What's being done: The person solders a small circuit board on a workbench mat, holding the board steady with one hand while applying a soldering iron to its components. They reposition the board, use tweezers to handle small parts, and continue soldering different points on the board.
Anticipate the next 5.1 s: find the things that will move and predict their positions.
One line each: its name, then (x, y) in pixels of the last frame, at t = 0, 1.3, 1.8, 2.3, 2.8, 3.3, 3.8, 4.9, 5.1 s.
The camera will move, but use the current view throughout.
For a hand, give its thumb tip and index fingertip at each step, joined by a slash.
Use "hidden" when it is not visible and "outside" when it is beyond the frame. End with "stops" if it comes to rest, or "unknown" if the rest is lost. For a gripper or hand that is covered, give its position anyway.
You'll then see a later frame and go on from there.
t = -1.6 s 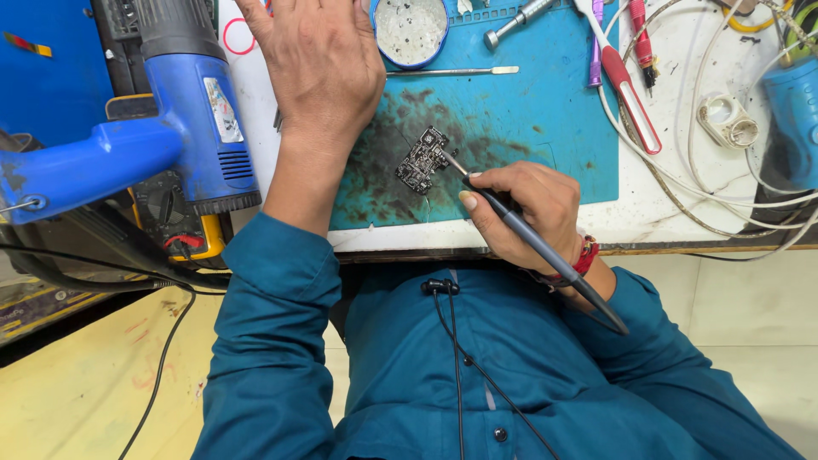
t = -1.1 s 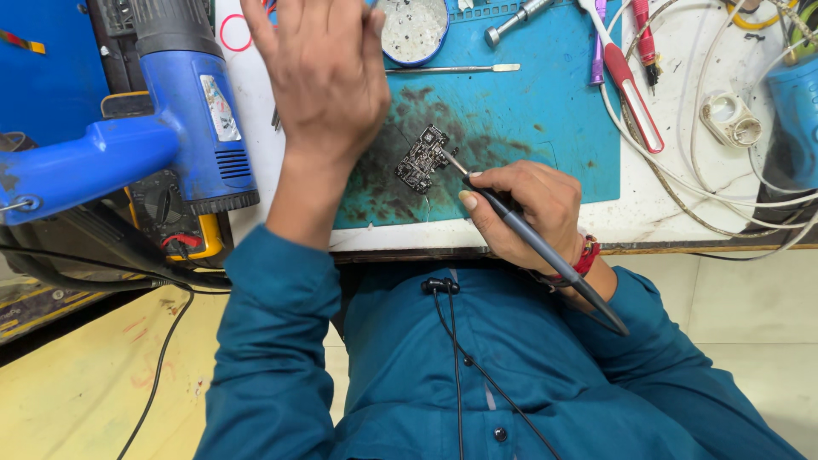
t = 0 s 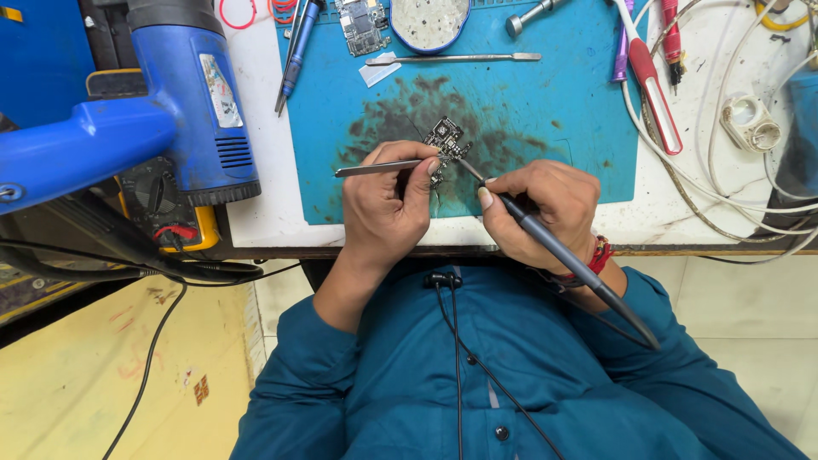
grey soldering iron: (547, 240) (536, 236) (536, 241) (536, 237) (544, 218) (567, 228) (559, 228) (549, 229) (549, 229)
metal tweezers: (386, 166) hidden hidden hidden (347, 182) (387, 158) (397, 159) (360, 130) (352, 124)
left hand: (434, 157)/(431, 149) outside outside unknown
right hand: (484, 190)/(497, 188) (481, 193)/(494, 186) (482, 200)/(494, 192) (484, 193)/(497, 184) (491, 172)/(510, 157) (501, 185)/(510, 184) (493, 183)/(503, 182) (488, 186)/(495, 179) (486, 186)/(494, 181)

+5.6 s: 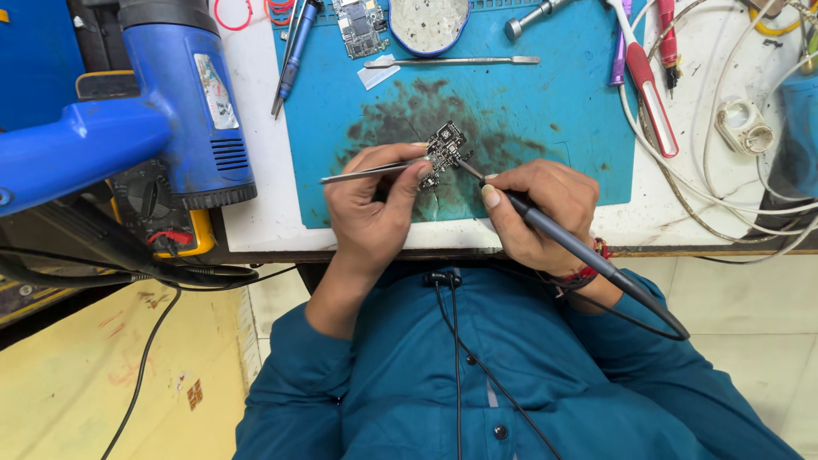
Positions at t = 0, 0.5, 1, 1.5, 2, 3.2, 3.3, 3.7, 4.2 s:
grey soldering iron: (553, 231) (554, 232) (551, 231) (547, 231) (543, 229) (497, 189) (481, 184) (475, 191) (502, 183)
small black circuit board: (440, 153) (441, 152) (442, 151) (446, 150) (439, 154) (438, 153) (438, 153) (420, 158) (425, 156)
metal tweezers: (373, 171) (381, 173) (382, 174) (389, 173) (367, 164) hidden hidden (348, 181) (327, 150)
right hand: (489, 188)/(497, 184) (489, 190)/(500, 188) (489, 190)/(496, 185) (485, 196)/(492, 188) (478, 187)/(485, 181) (441, 182)/(481, 125) (423, 184)/(477, 108) (456, 163)/(437, 117) (459, 168)/(490, 114)

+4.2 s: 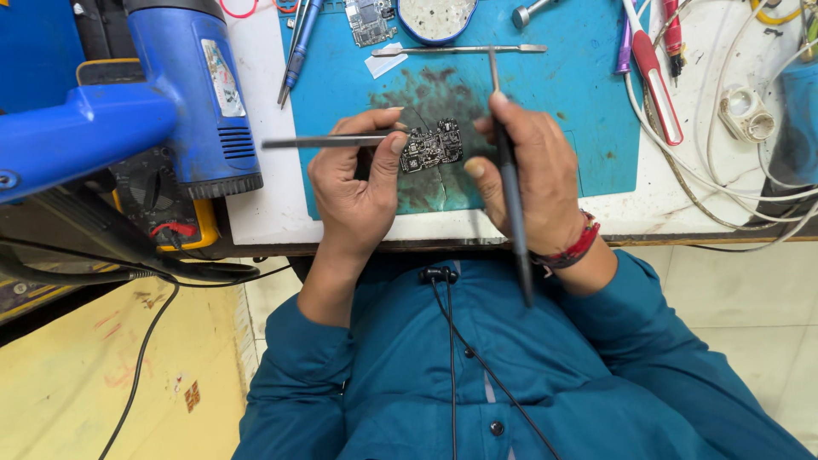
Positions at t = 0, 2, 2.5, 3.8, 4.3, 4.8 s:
grey soldering iron: (509, 172) (520, 220) (484, 199) (536, 219) (533, 218) (518, 219)
metal tweezers: (332, 141) hidden (329, 172) (374, 158) (384, 171) (395, 183)
left hand: (404, 132)/(394, 110) outside (381, 133)/(371, 115) (429, 149)/(420, 145) (407, 97)/(395, 97) unknown
right hand: (465, 158)/(497, 102) (470, 169)/(488, 161) (447, 173)/(450, 138) (473, 179)/(483, 173) (470, 178)/(479, 170) (459, 177)/(467, 169)

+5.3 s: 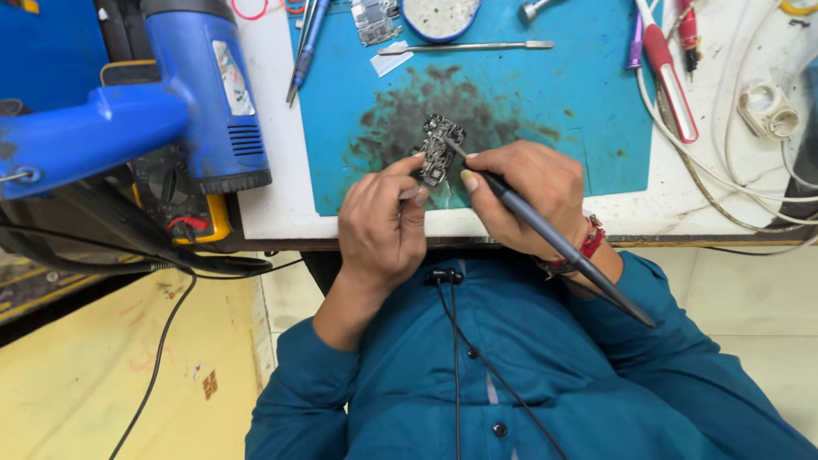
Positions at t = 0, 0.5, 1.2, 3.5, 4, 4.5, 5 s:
metal tweezers: (412, 193) (417, 184) (420, 183) hidden (308, 128) (344, 173) (368, 165)
left hand: (423, 183)/(413, 185) (436, 179)/(427, 169) (437, 180)/(425, 185) outside/(318, 3) (354, 127)/(353, 114) (392, 151)/(377, 137) (420, 155)/(407, 147)
right hand: (468, 172)/(475, 161) (474, 172)/(480, 159) (475, 173)/(483, 163) (472, 168)/(485, 149) (476, 176)/(487, 166) stops

